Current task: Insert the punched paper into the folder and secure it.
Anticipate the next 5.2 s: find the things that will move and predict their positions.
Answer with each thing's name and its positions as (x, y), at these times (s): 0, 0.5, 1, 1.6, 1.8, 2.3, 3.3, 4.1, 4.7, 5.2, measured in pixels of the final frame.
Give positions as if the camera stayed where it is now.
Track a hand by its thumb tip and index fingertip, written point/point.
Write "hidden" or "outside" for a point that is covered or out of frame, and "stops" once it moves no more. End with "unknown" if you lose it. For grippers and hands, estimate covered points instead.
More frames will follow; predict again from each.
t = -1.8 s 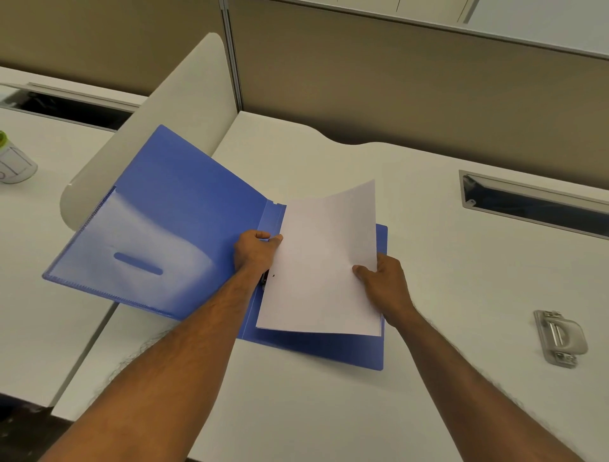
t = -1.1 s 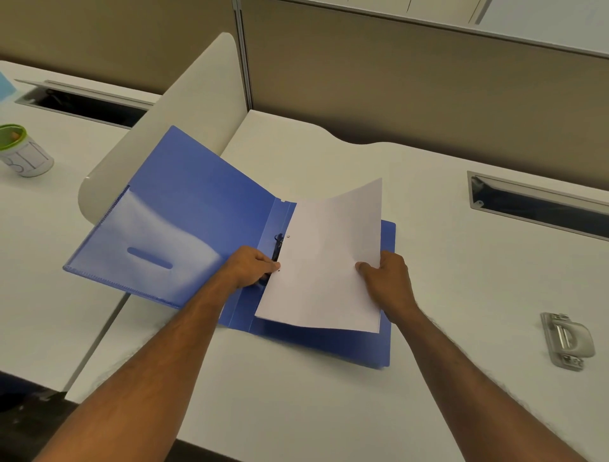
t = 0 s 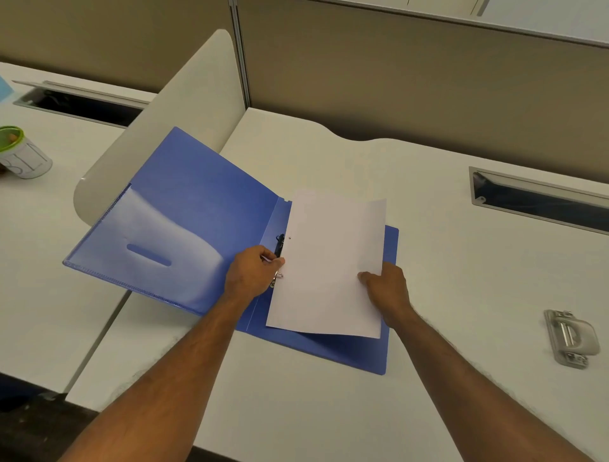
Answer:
blue ring binder folder: (257, 261) (259, 260) (263, 260) (266, 259) stops
stack of punched white paper: (330, 264) (330, 268) (334, 267) (337, 272) (336, 272) (337, 270) (338, 270) (336, 282) (346, 281) (346, 281)
left hand: (280, 257)/(272, 258) (287, 246)/(287, 231) (292, 244)/(290, 230) (295, 238)/(294, 238) (294, 236)/(296, 242) (297, 239)/(285, 245) (301, 240)/(299, 250) (284, 249)/(274, 247) (294, 270)/(271, 269) (290, 269)/(277, 269)
right hand: (362, 272)/(364, 263) (362, 269)/(363, 258) (362, 268)/(373, 253) (365, 285)/(373, 277) (365, 284)/(372, 277) (369, 277)/(375, 267) (366, 268)/(365, 253) (348, 293)/(379, 260) (305, 285)/(316, 261) (304, 284)/(314, 260)

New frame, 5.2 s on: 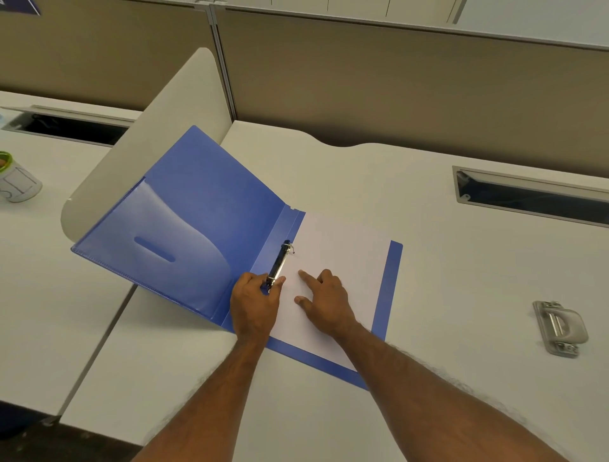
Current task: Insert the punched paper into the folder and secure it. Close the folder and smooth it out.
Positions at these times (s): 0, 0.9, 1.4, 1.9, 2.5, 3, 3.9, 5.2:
stack of punched white paper: (330, 288) (330, 288) (330, 288) (330, 288) (330, 288) (330, 288) (336, 283) (299, 278)
left hand: (280, 276)/(268, 277) (283, 264)/(280, 277) (290, 264)/(279, 270) (284, 265)/(277, 272) (295, 267)/(289, 267) (292, 271)/(290, 269) (296, 267)/(288, 261) (228, 237)/(213, 239)
right hand: (296, 290)/(304, 266) (304, 294)/(307, 268) (307, 294)/(310, 268) (308, 294)/(311, 268) (307, 294)/(309, 269) (337, 296)/(353, 279) (383, 295)/(387, 296) (367, 293)/(364, 287)

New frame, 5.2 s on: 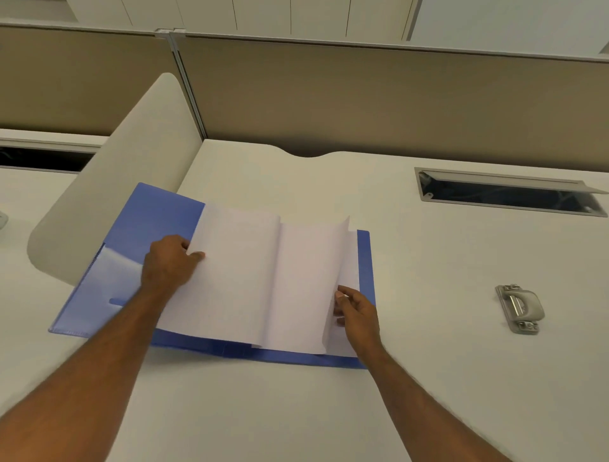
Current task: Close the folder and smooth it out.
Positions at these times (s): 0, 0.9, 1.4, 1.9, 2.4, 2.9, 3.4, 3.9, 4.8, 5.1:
stack of punched white paper: (274, 286) (281, 283) (274, 282) (275, 282) (274, 282) (274, 282) (279, 282) (275, 283) (267, 278) (253, 274)
left hand: (203, 253)/(187, 256) (267, 267)/(262, 274) (186, 265)/(176, 274) (235, 263)/(226, 250) (332, 287)/(330, 298) (335, 289)/(317, 275) (287, 271)/(270, 267) (210, 271)/(196, 254) (313, 272)/(308, 281) (233, 258)/(227, 266)
right hand: (342, 294)/(339, 288) (324, 304)/(330, 295) (333, 316)/(371, 312) (338, 314)/(357, 310) (327, 311)/(339, 304) (331, 307)/(342, 297) (350, 307)/(350, 300) (350, 308)/(351, 311) (352, 313)/(342, 302) (344, 313)/(341, 305)

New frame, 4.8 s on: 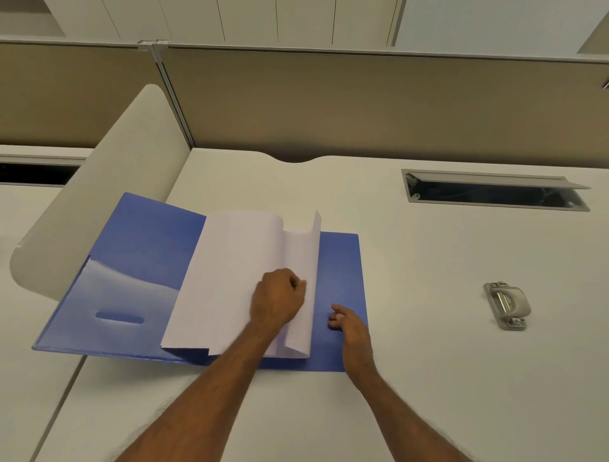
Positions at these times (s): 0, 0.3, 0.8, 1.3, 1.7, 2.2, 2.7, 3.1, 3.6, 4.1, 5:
blue ring binder folder: (236, 292) (236, 292) (236, 292) (236, 292) (236, 292) (236, 292) (236, 292) (236, 297) (244, 291) (291, 280) (317, 294)
stack of punched white paper: (255, 286) (241, 283) (224, 285) (240, 282) (273, 289) (296, 291) (304, 296) (304, 296) (304, 296) (304, 296) hidden
left hand: (301, 278)/(296, 287) (221, 267)/(215, 275) (182, 281)/(173, 278) (236, 285)/(212, 263) (293, 310)/(263, 265) (345, 333)/(326, 290) (178, 331)/(153, 335) (151, 344)/(132, 348) (205, 330)/(202, 320) (271, 339)/(261, 297) (313, 336)/(300, 275)
right hand: (341, 317)/(332, 306) (334, 317)/(331, 309) (319, 330)/(327, 319) (317, 327)/(325, 318) (313, 313)/(322, 299) (337, 298)/(348, 285) (259, 314)/(261, 285) (256, 326)/(261, 294) (271, 324)/(272, 289) (346, 255)/(329, 250) (340, 340)/(353, 288)

